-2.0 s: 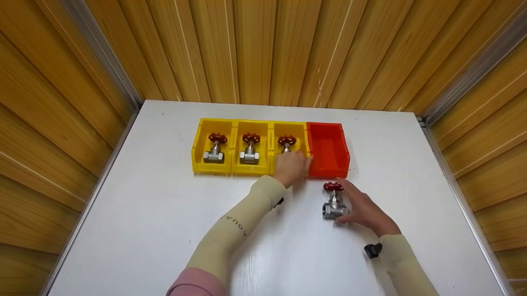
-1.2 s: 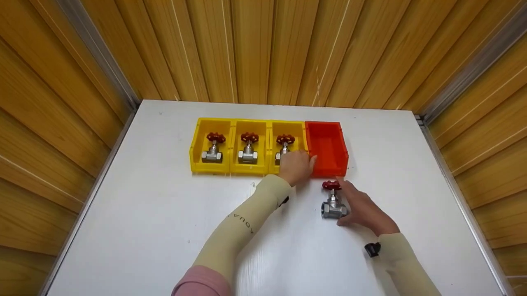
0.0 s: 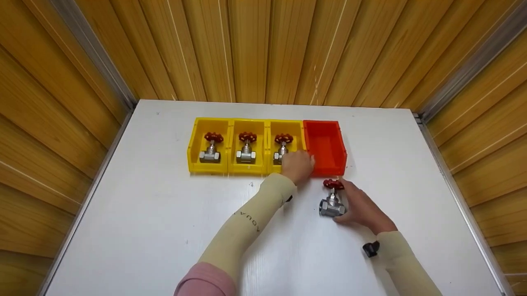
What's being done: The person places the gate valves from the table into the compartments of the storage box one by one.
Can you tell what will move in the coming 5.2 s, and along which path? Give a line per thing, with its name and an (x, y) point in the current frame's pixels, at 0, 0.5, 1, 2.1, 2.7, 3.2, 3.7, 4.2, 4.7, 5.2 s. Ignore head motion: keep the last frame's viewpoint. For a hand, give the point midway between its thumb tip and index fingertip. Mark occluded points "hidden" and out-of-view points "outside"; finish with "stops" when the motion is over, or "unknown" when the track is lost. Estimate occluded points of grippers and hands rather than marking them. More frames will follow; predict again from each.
silver gate valve with red handwheel: (333, 199) (332, 197) (332, 192) (333, 180) (333, 172) (333, 166) (333, 162) (333, 159) (333, 157) (331, 153)
right hand: (340, 201) (339, 199) (339, 194) (341, 183) (340, 176) (340, 168) (340, 165) (339, 161) (340, 158) (337, 154)

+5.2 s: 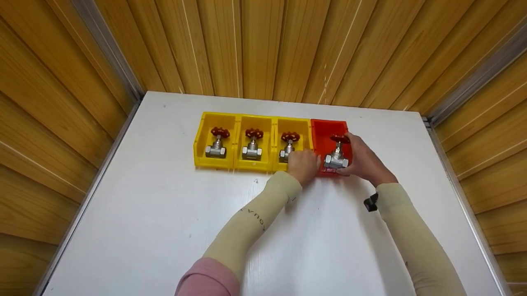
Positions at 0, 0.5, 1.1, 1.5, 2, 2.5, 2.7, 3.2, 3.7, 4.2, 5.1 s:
silver gate valve with red handwheel: (338, 153) (336, 151) (335, 149) (334, 149) (334, 148) (331, 147) (331, 148) (328, 148) (326, 148) stops
right hand: (344, 155) (343, 153) (341, 151) (341, 150) (341, 149) (338, 149) (337, 149) (334, 151) stops

